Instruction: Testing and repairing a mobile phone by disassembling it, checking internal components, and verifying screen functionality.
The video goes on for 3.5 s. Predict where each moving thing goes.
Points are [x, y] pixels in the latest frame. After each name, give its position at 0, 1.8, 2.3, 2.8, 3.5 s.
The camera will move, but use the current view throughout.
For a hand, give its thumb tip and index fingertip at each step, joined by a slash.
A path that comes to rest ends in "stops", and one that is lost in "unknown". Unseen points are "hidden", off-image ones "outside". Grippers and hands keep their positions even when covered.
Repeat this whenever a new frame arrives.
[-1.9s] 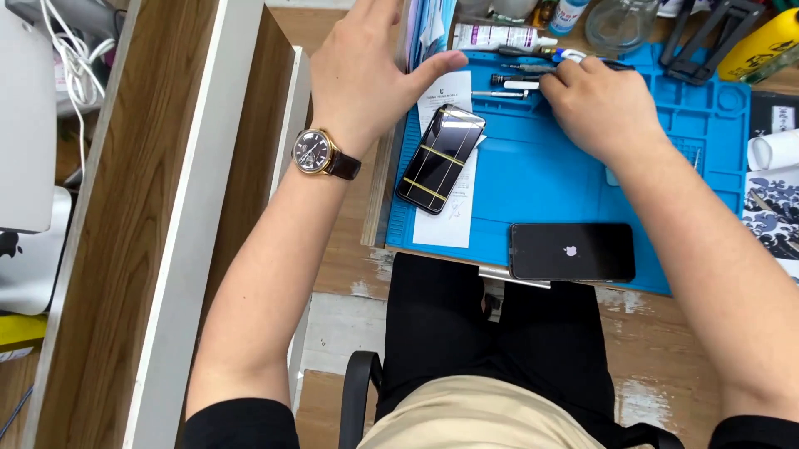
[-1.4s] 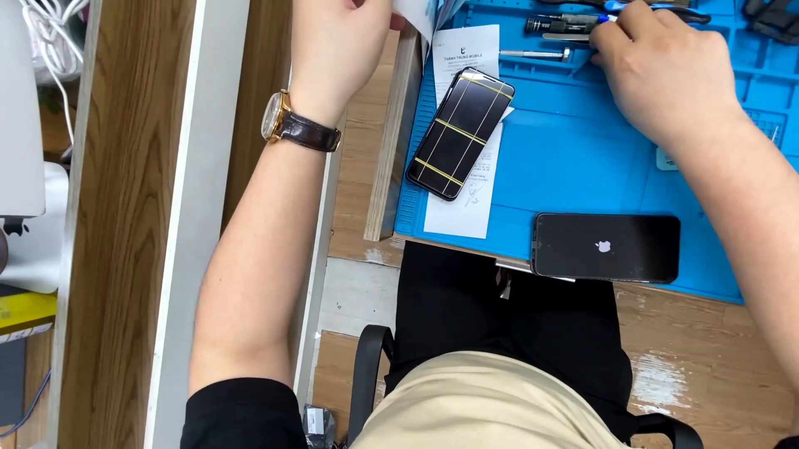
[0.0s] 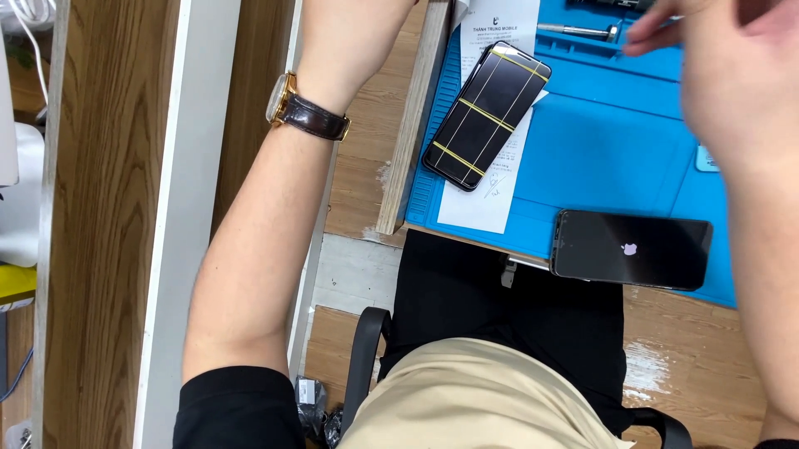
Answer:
metal tweezers: hidden hidden hidden [776, 182] [793, 280]

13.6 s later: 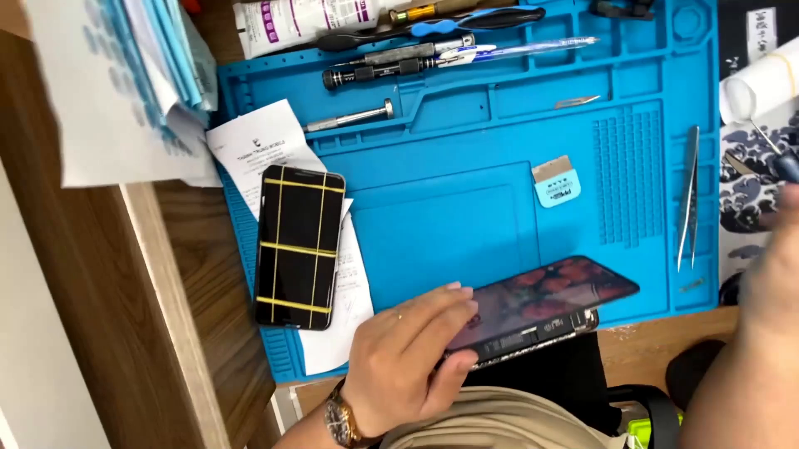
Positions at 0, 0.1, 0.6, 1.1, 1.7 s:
black iPhone with loose screen: [531, 314] [528, 324] [568, 372] [580, 376] [584, 381]
blue-grey precision screwdriver: [784, 165] [762, 199] [744, 186] stops
left hand: [471, 354]/[472, 310] [469, 358]/[470, 316] [497, 382]/[500, 335] [506, 377]/[519, 339] [521, 393]/[518, 343]
right hand: [791, 195]/[766, 209] [743, 184]/[755, 188] outside/[789, 273] [550, 339]/[579, 294] [626, 427]/[610, 418]

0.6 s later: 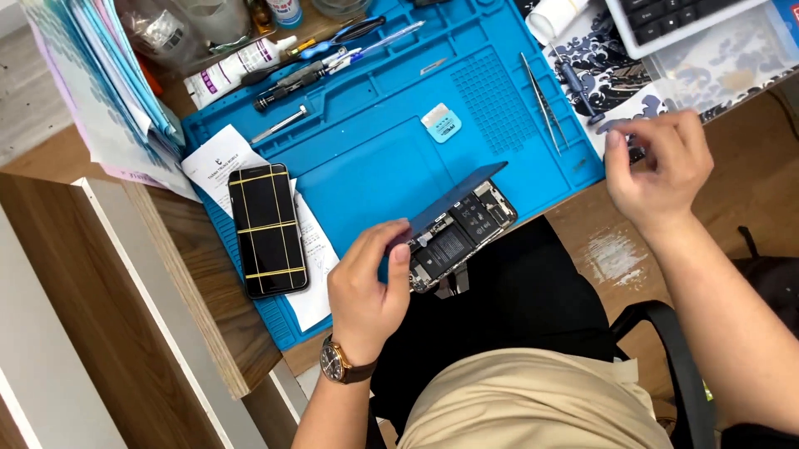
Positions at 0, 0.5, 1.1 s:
black iPhone with loose screen: [456, 232] [472, 237] [479, 242]
left hand: [402, 249]/[408, 228] [408, 243]/[421, 226] [420, 250]/[425, 232]
right hand: [619, 124]/[615, 131] [500, 265]/[514, 223] [566, 298]/[558, 302]

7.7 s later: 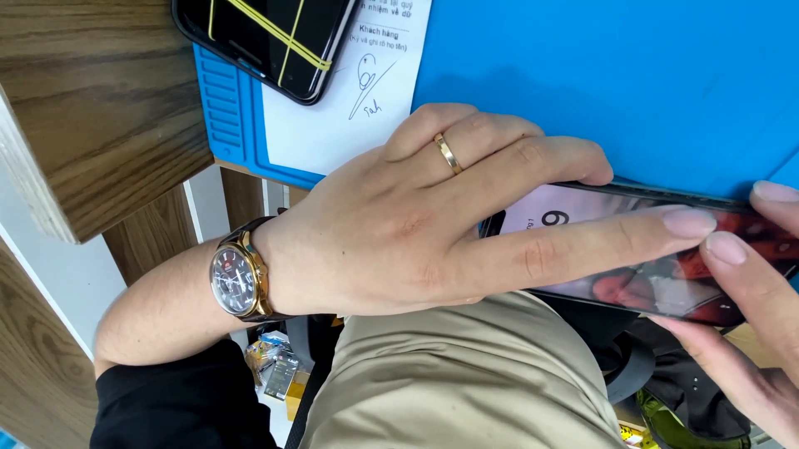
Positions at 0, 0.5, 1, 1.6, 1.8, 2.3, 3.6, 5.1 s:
black iPhone with loose screen: [637, 256] [633, 257] [636, 258] outside [586, 438] [527, 315] [549, 391] [559, 329]
right hand: [716, 342]/[683, 256] [734, 357]/[736, 244] [707, 297]/outside [657, 434]/outside outside [532, 441]/outside outside/[598, 413] outside/[571, 406]

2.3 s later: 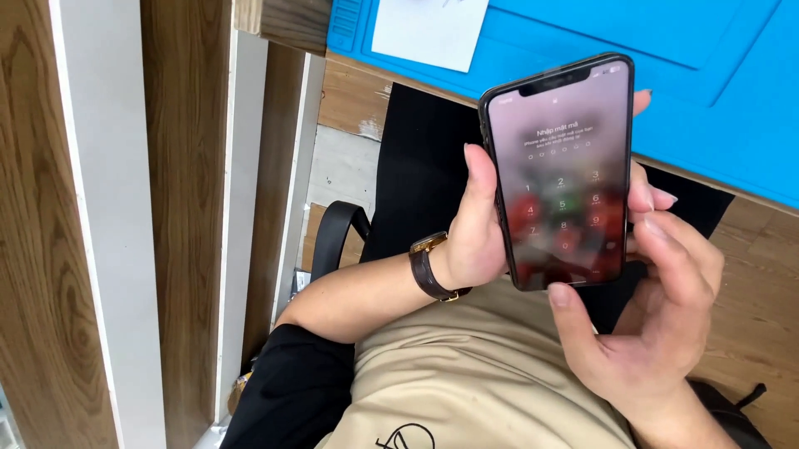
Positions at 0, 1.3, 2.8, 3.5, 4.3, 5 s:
black iPhone with loose screen: [559, 175] [584, 194] [586, 187] [609, 212] [618, 244] [568, 254]
left hand: [471, 149]/[589, 149] [508, 151]/[657, 170] [523, 148]/[619, 179] [549, 170]/[629, 189] [576, 199]/[646, 257] [532, 211]/[602, 254]
right hand: [567, 282]/[657, 230] [606, 341]/[624, 264] [596, 402]/[597, 294] [611, 389]/[620, 261] [613, 347]/[646, 203] [551, 340]/[574, 217]

